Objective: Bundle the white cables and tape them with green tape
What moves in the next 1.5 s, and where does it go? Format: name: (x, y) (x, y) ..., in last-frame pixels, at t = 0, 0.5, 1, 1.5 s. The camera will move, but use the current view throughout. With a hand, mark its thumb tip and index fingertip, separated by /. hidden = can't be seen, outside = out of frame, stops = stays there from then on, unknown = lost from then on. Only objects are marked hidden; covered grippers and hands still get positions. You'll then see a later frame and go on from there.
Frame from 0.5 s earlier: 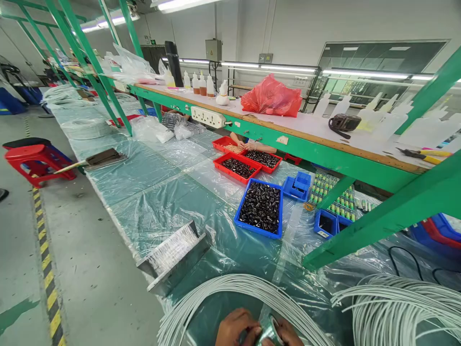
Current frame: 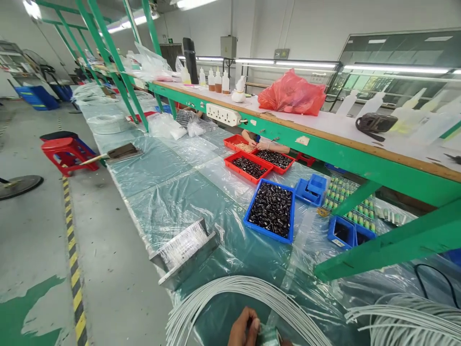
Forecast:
roll of green tape: (269, 336) (285, 306) (299, 277) (299, 279)
left hand: (257, 315)/(255, 329) (250, 274)/(249, 276) (237, 284)/(242, 278) (232, 291)/(241, 285)

